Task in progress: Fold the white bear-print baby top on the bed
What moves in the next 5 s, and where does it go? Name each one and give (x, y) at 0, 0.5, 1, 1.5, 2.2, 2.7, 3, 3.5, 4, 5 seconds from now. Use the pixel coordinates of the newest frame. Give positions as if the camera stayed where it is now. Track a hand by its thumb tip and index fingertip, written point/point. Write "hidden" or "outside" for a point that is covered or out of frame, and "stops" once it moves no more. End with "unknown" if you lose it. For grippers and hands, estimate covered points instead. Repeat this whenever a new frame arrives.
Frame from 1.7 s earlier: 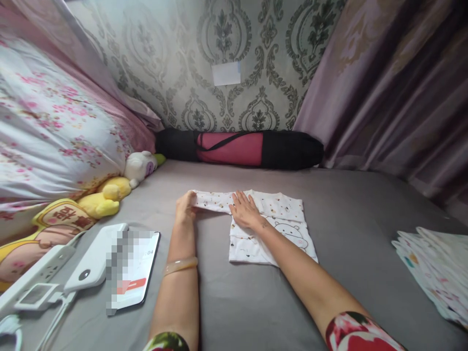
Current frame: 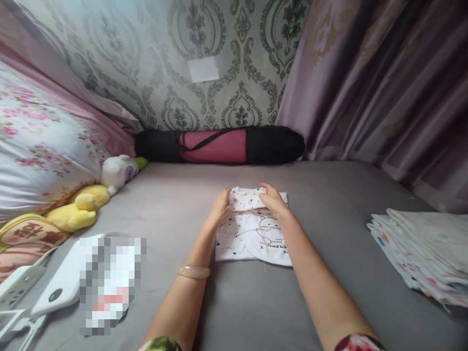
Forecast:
left hand: (228, 204)/(232, 190) (229, 206)/(232, 196) (228, 196)/(233, 186) (239, 203)/(234, 195) (242, 205)/(237, 195) (239, 203)/(235, 195) (235, 201)/(234, 194) (217, 199)/(221, 188) (225, 202)/(226, 200) (239, 195)/(242, 193)
right hand: (261, 196)/(258, 183) (269, 200)/(267, 188) (248, 198)/(249, 188) (243, 204)/(242, 193) (254, 200)/(261, 191) (260, 196)/(266, 188) (261, 197)/(268, 190) (229, 199)/(231, 188) (229, 200)/(225, 192) (307, 244)/(301, 227)

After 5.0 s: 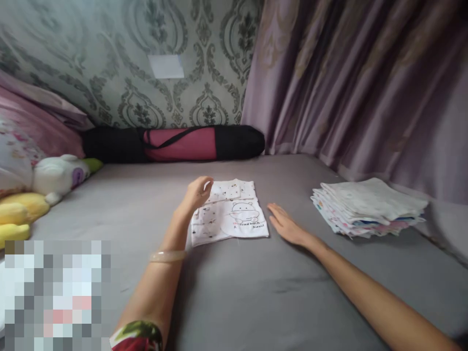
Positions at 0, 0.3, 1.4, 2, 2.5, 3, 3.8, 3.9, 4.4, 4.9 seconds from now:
white bear-print baby top: (229, 211) (229, 211) (229, 211) (229, 210) (229, 210) (230, 210) (230, 196) stops
right hand: (271, 216)/(266, 205) (273, 221)/(267, 210) (270, 236)/(258, 235) (265, 234)/(256, 232) (266, 231)/(251, 228) (273, 229)/(256, 231) (254, 185)/(250, 181) (253, 184)/(249, 180) (249, 185)/(251, 182) (259, 182)/(255, 185)

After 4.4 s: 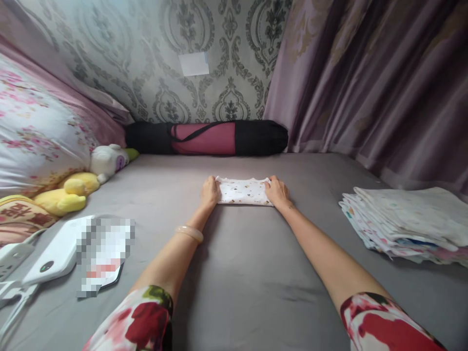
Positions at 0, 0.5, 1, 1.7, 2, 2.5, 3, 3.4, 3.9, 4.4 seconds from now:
left hand: (216, 182)/(218, 182) (216, 182)/(214, 180) (266, 194)/(265, 191) (241, 186)/(240, 183) (235, 189)/(232, 184) (226, 188)/(224, 182) (219, 184)/(223, 179) (226, 184)/(231, 178) (237, 189)/(240, 187) (236, 189)/(239, 187)
right hand: (266, 182)/(268, 180) (277, 181)/(273, 183) (270, 197)/(271, 191) (259, 189)/(258, 181) (248, 190)/(253, 181) (250, 191)/(254, 182) (230, 190)/(233, 180) (231, 191)/(233, 182) (240, 191)/(240, 182) unknown

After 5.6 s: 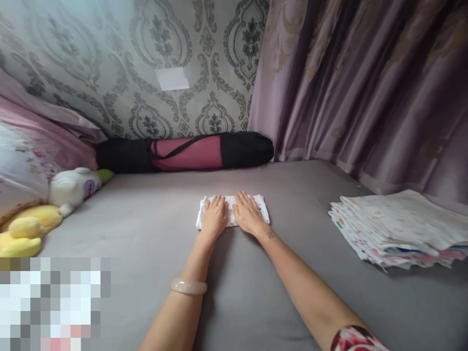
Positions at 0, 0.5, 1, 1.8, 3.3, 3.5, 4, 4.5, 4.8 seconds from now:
left hand: (226, 206)/(225, 199) (224, 207)/(219, 199) (217, 205)/(213, 198) (216, 206)/(212, 198) (221, 205)/(219, 199) (219, 204)/(215, 196) (214, 203)/(214, 196) (210, 203)/(214, 195) (225, 204)/(225, 198)
right hand: (234, 206)/(235, 195) (236, 207)/(236, 197) (246, 202)/(249, 192) (247, 202)/(249, 193) (239, 201)/(243, 194) (243, 200)/(247, 192) (225, 205)/(226, 194) (217, 213)/(216, 202) (229, 206)/(231, 196)

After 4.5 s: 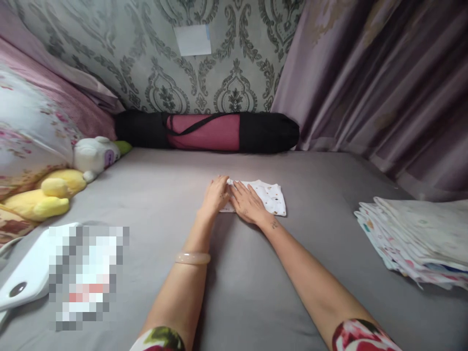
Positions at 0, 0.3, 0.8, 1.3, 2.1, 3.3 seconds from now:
white bear-print baby top: (249, 197) (246, 197) (247, 196) (247, 196) (247, 196) (249, 231)
left hand: (225, 186)/(229, 178) (240, 190)/(240, 183) (235, 188)/(231, 181) (230, 189)/(227, 181) (220, 187)/(222, 183) (209, 242)/(223, 241)
right hand: (232, 197)/(230, 186) (245, 192)/(246, 182) (255, 188)/(257, 180) (266, 188)/(264, 185) (274, 187)/(270, 183) (291, 246)/(276, 244)

